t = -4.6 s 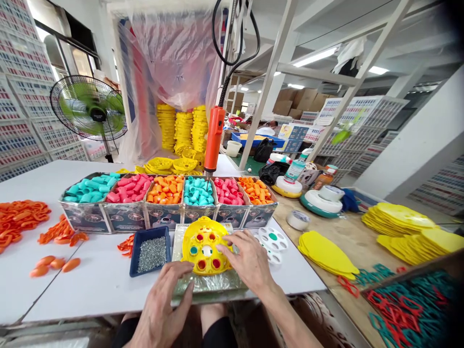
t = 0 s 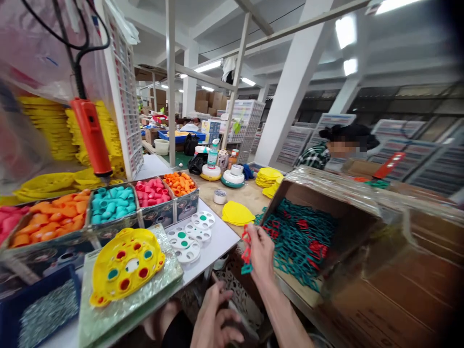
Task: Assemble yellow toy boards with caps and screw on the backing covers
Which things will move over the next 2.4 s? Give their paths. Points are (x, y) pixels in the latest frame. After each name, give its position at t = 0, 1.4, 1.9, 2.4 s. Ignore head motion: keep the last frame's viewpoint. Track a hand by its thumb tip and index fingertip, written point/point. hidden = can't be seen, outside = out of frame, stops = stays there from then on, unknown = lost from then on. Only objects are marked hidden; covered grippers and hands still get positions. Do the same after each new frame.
bunch of red and teal plastic links: (247, 250) hidden hidden outside
red plastic link: hidden (130, 285) (128, 288) (118, 292)
right hand: (251, 224)/(246, 232) (131, 293)/(123, 276) (135, 277)/(123, 285) outside/(105, 328)

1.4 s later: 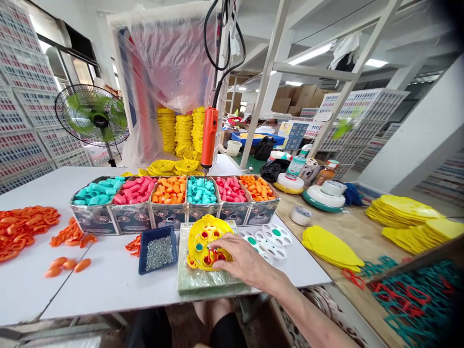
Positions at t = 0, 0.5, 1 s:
right hand: (214, 266)/(209, 248) (217, 254)/(208, 255) (207, 302)/(203, 281)

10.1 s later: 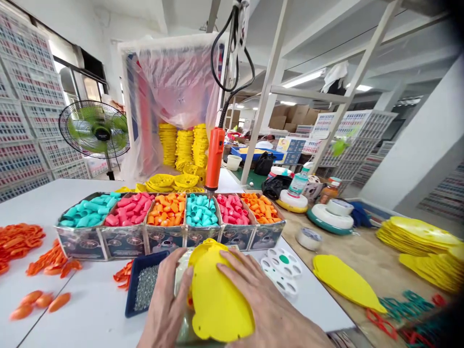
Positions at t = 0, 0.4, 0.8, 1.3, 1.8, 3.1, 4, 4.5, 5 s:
yellow backing cover: (220, 293) (212, 275) (211, 273) (212, 276) (212, 275) (211, 274) (209, 276) (209, 279) (215, 276)
left hand: (190, 271)/(188, 254) (196, 282)/(193, 256) (209, 318)/(203, 269) (197, 276)/(194, 255) (200, 274)/(195, 252) (217, 301)/(196, 251) (209, 241)/(209, 250) (214, 237)/(207, 250) (213, 238)/(208, 250)
right hand: outside/(218, 268) (215, 323)/(212, 255) unknown

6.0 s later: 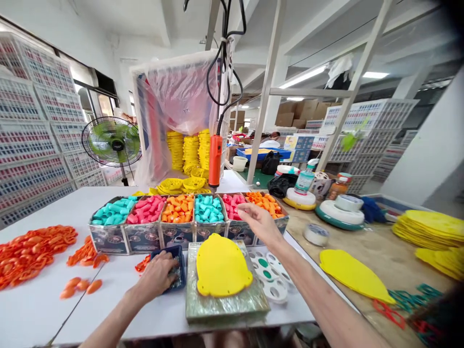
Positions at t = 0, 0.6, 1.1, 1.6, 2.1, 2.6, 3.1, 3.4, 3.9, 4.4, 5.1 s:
orange electric screwdriver: (215, 161) (215, 161) (215, 161) (214, 162) (213, 158) (214, 175) (215, 182) (218, 185) (220, 187) (229, 180) (227, 180)
pinch of small screws: hidden hidden hidden hidden (171, 264) (190, 266) (202, 269) (205, 269) (206, 270) (198, 251) hidden
left hand: (174, 276)/(178, 275) (172, 256)/(174, 264) (176, 276)/(178, 277) (179, 264)/(177, 271) (181, 252)/(178, 260) (193, 260)/(193, 270) (204, 266)/(204, 277) (206, 267)/(207, 280) (207, 266)/(210, 279) (198, 244)/(200, 253) (214, 238)/(213, 247)
right hand: (238, 210)/(236, 209) (223, 191)/(223, 186) (208, 183)/(213, 174) (208, 182)/(213, 171) (201, 174)/(207, 166) (199, 184)/(204, 169) (197, 194)/(202, 177) (200, 196)/(205, 181) (203, 197)/(208, 187) (213, 191)/(217, 176) (215, 188)/(221, 187)

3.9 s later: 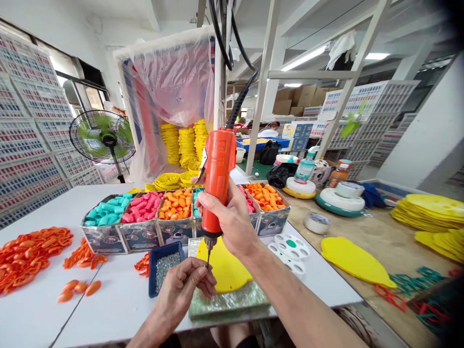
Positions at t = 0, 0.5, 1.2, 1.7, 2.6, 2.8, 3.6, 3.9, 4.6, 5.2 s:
orange electric screwdriver: (217, 182) (227, 173) (224, 173) (223, 175) (218, 180) (230, 170) (237, 172) (240, 173) (242, 177) (239, 178)
pinch of small screws: (207, 270) (197, 249) hidden hidden hidden hidden (219, 246) (222, 246) (223, 248) (221, 251)
left hand: (207, 266)/(211, 278) (197, 242)/(199, 251) (213, 234)/(213, 242) (213, 234)/(213, 242) (213, 234)/(213, 243) (210, 233)/(212, 240) (220, 246)/(223, 253) (220, 247)/(222, 253) (222, 247)/(225, 254) (222, 254)/(222, 262)
right hand: (199, 194)/(204, 182) (210, 186)/(214, 170) (212, 182)/(219, 181) (211, 185)/(218, 182) (208, 191)/(212, 183) (216, 183)/(220, 174) (218, 185)/(222, 171) (221, 186)/(224, 173) (222, 190)/(225, 178) (217, 194)/(221, 178)

